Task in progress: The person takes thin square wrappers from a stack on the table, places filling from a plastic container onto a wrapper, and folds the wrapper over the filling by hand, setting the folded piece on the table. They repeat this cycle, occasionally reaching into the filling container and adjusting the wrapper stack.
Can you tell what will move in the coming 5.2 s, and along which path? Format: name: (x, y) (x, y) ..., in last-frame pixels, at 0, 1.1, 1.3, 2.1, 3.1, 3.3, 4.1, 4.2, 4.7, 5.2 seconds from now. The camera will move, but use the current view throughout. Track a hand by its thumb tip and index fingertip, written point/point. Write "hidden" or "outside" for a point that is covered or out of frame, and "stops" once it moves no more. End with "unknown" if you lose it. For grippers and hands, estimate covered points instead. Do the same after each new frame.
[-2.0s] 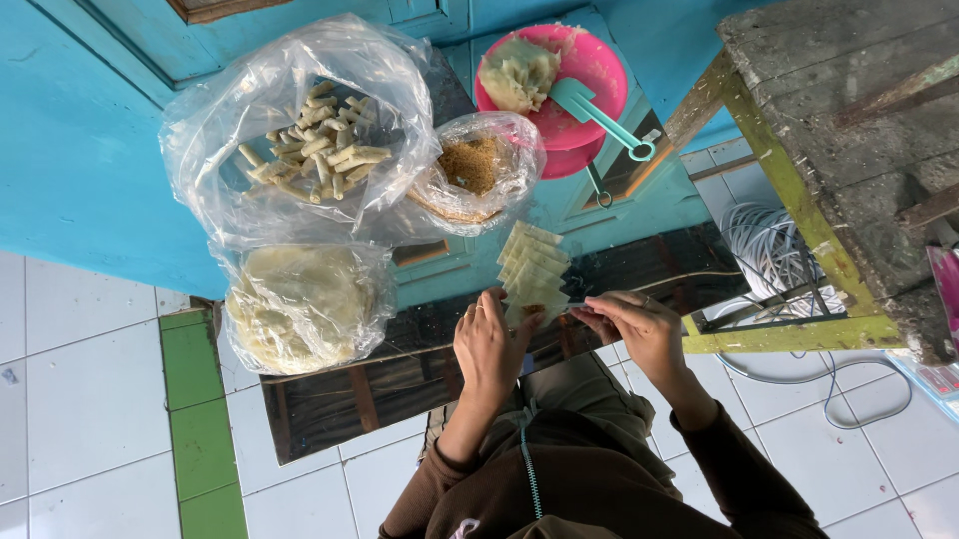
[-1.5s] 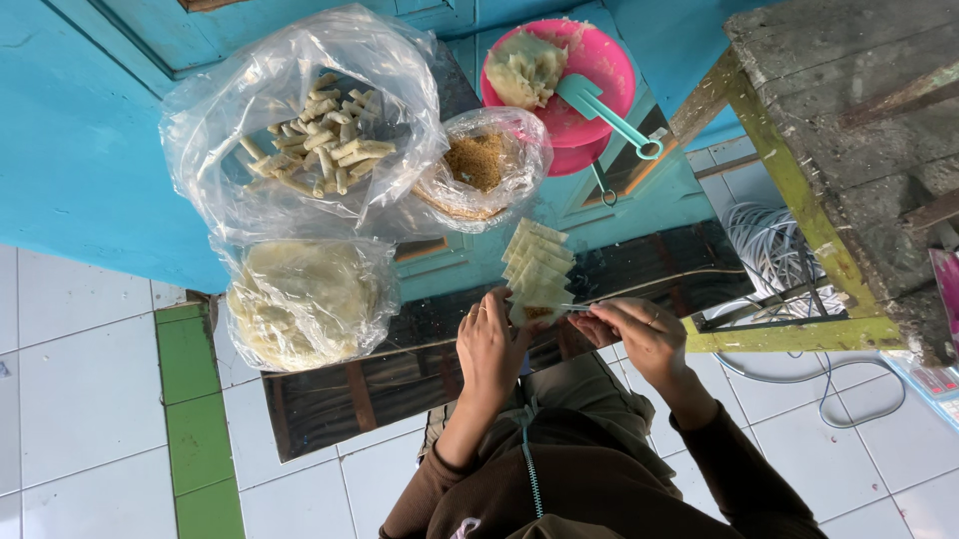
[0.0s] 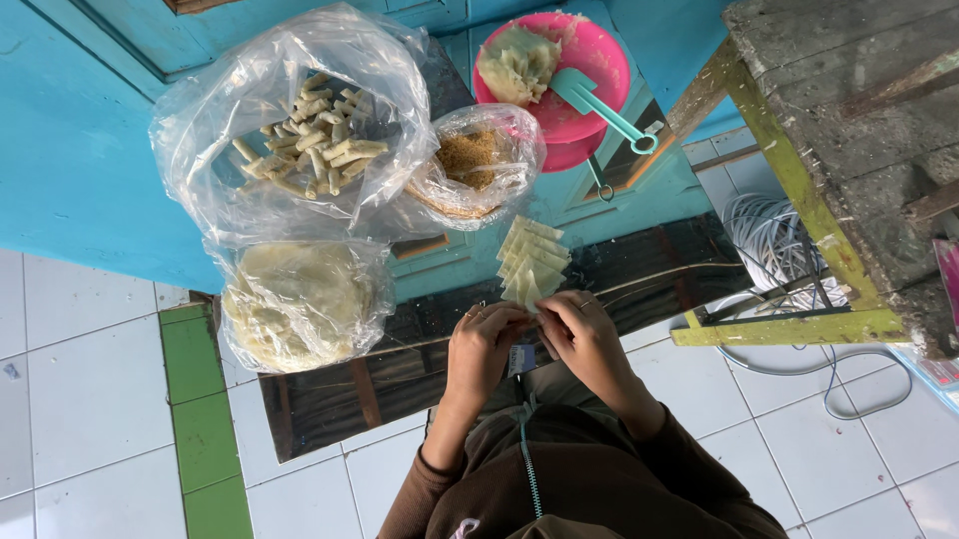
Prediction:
thin pale wrapper: (523, 296) (523, 296) (526, 296) (537, 306) (530, 300) (532, 301) (323, 99) hidden hidden hidden
left hand: (524, 327)/(522, 315) (518, 296)/(512, 296) (516, 303)/(512, 302) (526, 327)/(519, 322) (519, 316)/(507, 297) (520, 314)/(512, 308) (517, 310)/(513, 305) (524, 314)/(513, 303) (511, 322)/(505, 307) (506, 327)/(503, 289)
right hand: (542, 318)/(543, 302) (535, 299)/(549, 292) (543, 304)/(542, 294) (549, 323)/(549, 314) (560, 319)/(540, 280) (560, 304)/(541, 278) (414, 133)/(402, 116) (446, 124)/(440, 112) (523, 155)/(527, 148) (508, 152)/(509, 144)

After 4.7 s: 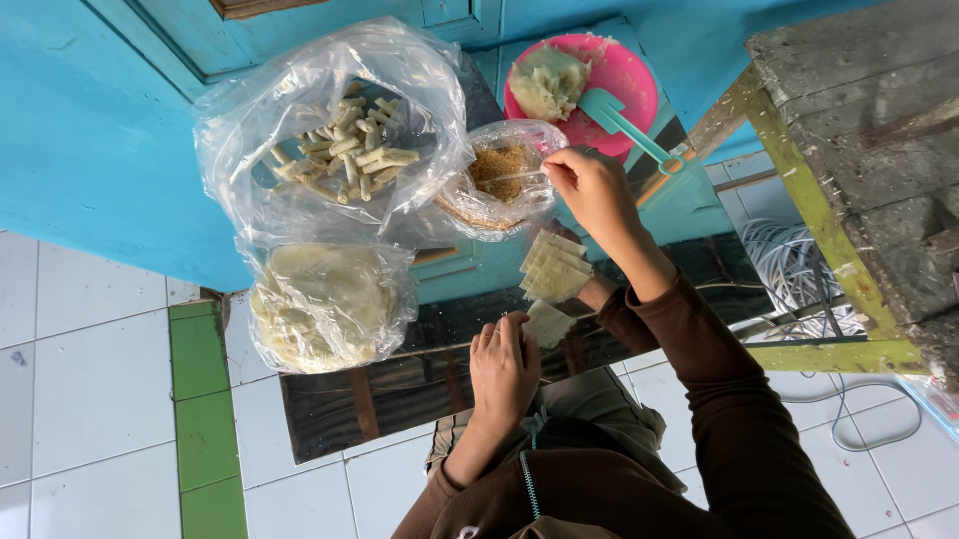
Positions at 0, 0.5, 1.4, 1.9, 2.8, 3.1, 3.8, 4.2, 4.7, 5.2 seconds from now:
thin pale wrapper: (548, 323) (545, 326) (573, 302) (480, 318) stops
left hand: (528, 335)/(523, 319) (523, 339)/(522, 302) (551, 304)/(544, 273) (467, 317)/(462, 316) (369, 332)/(358, 333) (340, 295)/(333, 299) (371, 363)/(331, 341) (347, 348)/(345, 350) (347, 349)/(349, 352) (364, 354)/(363, 354)
right hand: (548, 170)/(552, 163) (533, 167)/(535, 159) (526, 169)/(522, 160) (529, 168)/(524, 159) (433, 291)/(427, 270) (394, 278)/(397, 270) (435, 342)/(429, 347) (482, 296)/(474, 320) (425, 360)/(429, 364) (379, 331)/(369, 323)

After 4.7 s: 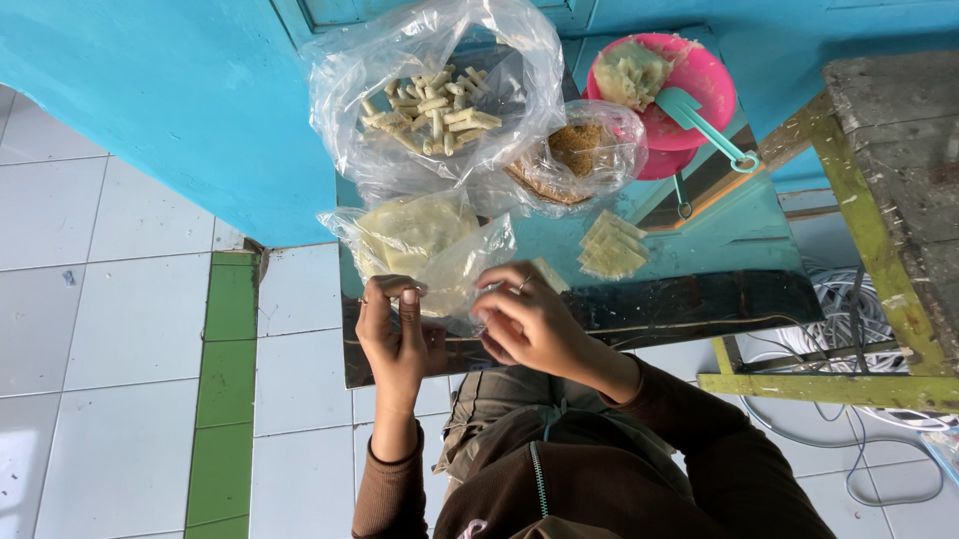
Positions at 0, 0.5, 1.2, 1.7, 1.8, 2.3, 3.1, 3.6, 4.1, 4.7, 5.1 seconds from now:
clear plastic bag of wrappers: (418, 247) (418, 248) (415, 255) (421, 257) (421, 260) (431, 260) (422, 246) (393, 262) (397, 252) (410, 253) (410, 253)
fan-shaped stack of wrappers: hidden hidden hidden (488, 324) (532, 337) (677, 279) (683, 286) (683, 286) (683, 286) (666, 283) (657, 290)
left hand: (412, 289)/(412, 292) (427, 296)/(425, 296) (379, 246)/(345, 229) (363, 259)/(334, 235) (355, 265)/(328, 235) (490, 366)/(482, 328) (432, 306)/(412, 283) (392, 324)/(379, 295) (390, 321)/(388, 301) (405, 344)/(394, 343) (590, 312)/(591, 289)
right hand: (484, 309)/(487, 313) (431, 286)/(421, 280) (421, 256)/(390, 217) (495, 349)/(478, 318) (536, 346)/(524, 327) (680, 266)/(702, 234) (442, 354)/(428, 333) (423, 313)/(405, 294) (432, 289)/(438, 290) (664, 291)/(670, 283) (687, 283)/(686, 281)

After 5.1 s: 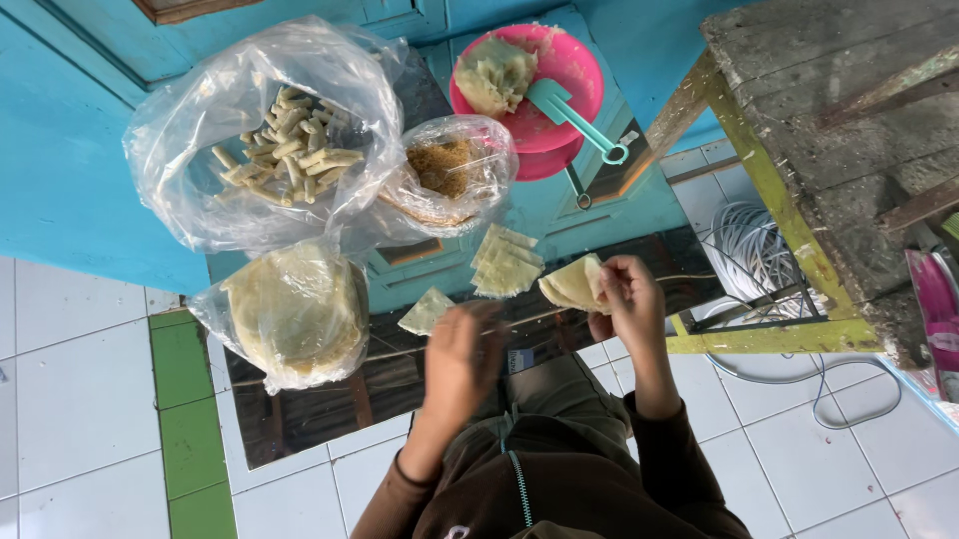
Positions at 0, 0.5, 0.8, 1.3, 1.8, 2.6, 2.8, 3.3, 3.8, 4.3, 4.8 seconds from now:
small clear plastic spoon: hidden hidden hidden hidden hidden hidden (473, 164) (476, 171) (483, 158) (478, 287) (464, 306)
thin translucent wrapper: hidden (645, 268) (608, 284) (481, 332) (450, 344) (450, 343) hidden hidden hidden hidden hidden
left hand: (499, 331)/(493, 309) (567, 309)/(565, 287) (554, 304)/(583, 312) (489, 332)/(486, 332) (433, 335)/(423, 344) (431, 325)/(419, 323) (443, 316)/(422, 308) (417, 298)/(405, 288) (426, 310)/(406, 299) stops
right hand: (605, 271)/(606, 267) (682, 262)/(664, 255) (620, 288)/(639, 260) (498, 344)/(491, 309) (467, 329)/(462, 316) (499, 263)/(498, 240) (497, 161)/(498, 147) (483, 166)/(484, 159) (508, 156)/(507, 150) (508, 284)/(503, 275) (486, 324)/(489, 303)

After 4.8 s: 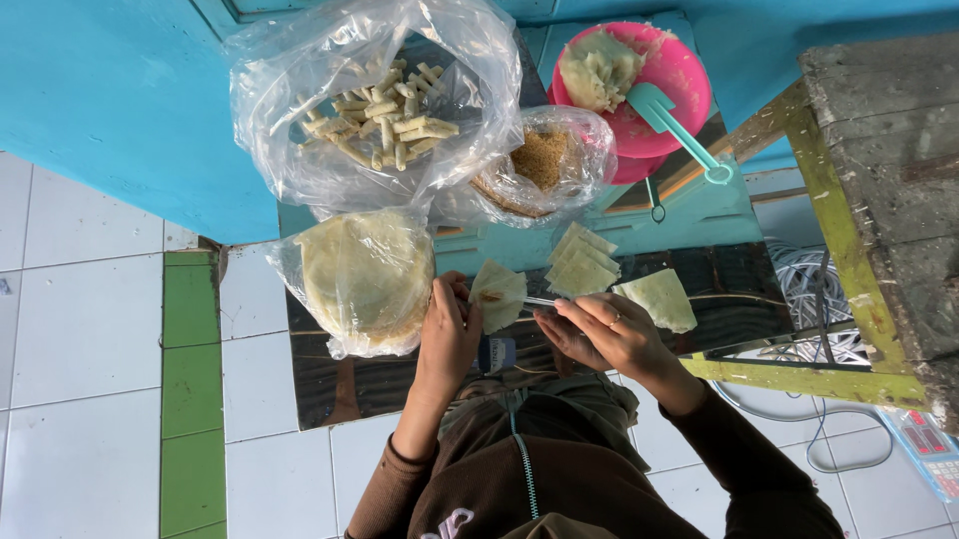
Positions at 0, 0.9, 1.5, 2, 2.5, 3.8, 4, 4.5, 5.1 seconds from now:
thin pale wrapper: (498, 295) (499, 295) (498, 294) (494, 285) (490, 281) stops
left hand: (477, 303)/(461, 279) (477, 319)/(475, 293) (487, 318)/(487, 302) (488, 301)/(481, 297) (477, 306)/(488, 294) (480, 289)/(479, 286) (481, 280)/(473, 279) (480, 278)/(475, 275) (477, 272)/(463, 256)
right hand: (548, 321)/(559, 302) (515, 290)/(528, 280) (519, 283)/(534, 253) (507, 317)/(508, 261) (505, 303)/(499, 289) (498, 295)/(500, 287) (495, 279)/(506, 273) (500, 284)/(498, 276) (505, 298)/(499, 279)

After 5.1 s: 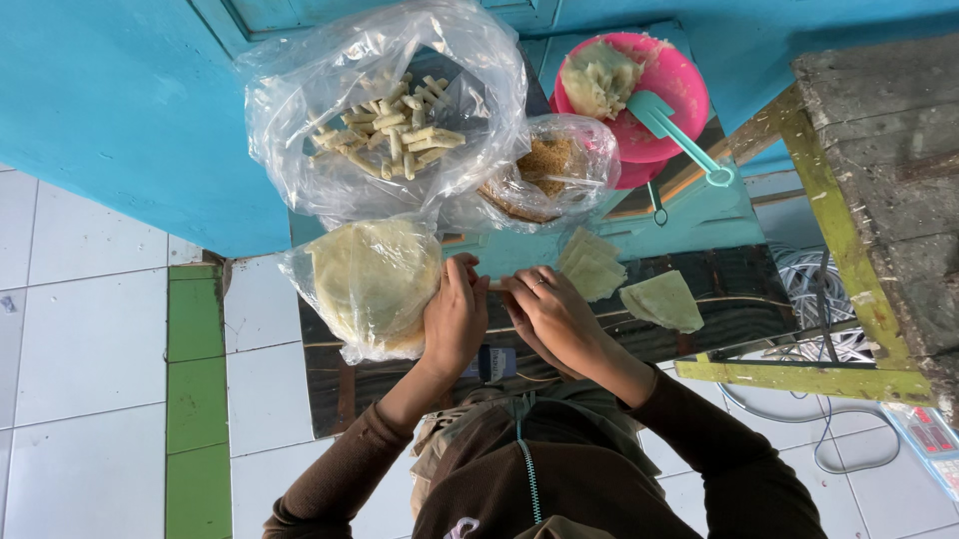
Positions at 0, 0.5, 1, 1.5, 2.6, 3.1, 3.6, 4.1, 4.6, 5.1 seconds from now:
small clear plastic spoon: hidden hidden hidden hidden (559, 181) (565, 175) (564, 161) (629, 270) (612, 289) (580, 165)
thin pale wrapper: (496, 284) (501, 260) hidden hidden hidden hidden hidden hidden hidden hidden
left hand: (484, 279)/(470, 262) (490, 334)/(466, 302) (503, 337)/(492, 321) (509, 325)/(495, 319) (568, 297)/(552, 285) (566, 293)/(550, 277) (562, 295)/(549, 284) (543, 293)/(541, 278) (563, 290)/(549, 285) (566, 296)/(560, 289)
right hand: (512, 304)/(506, 285) (522, 265)/(520, 239) (543, 164)/(532, 153) (660, 188)/(661, 178) (583, 176)/(577, 168) (585, 166)/(579, 156) (601, 154)/(593, 146) (668, 276)/(660, 266) (664, 298)/(660, 290) (614, 182)/(616, 159)

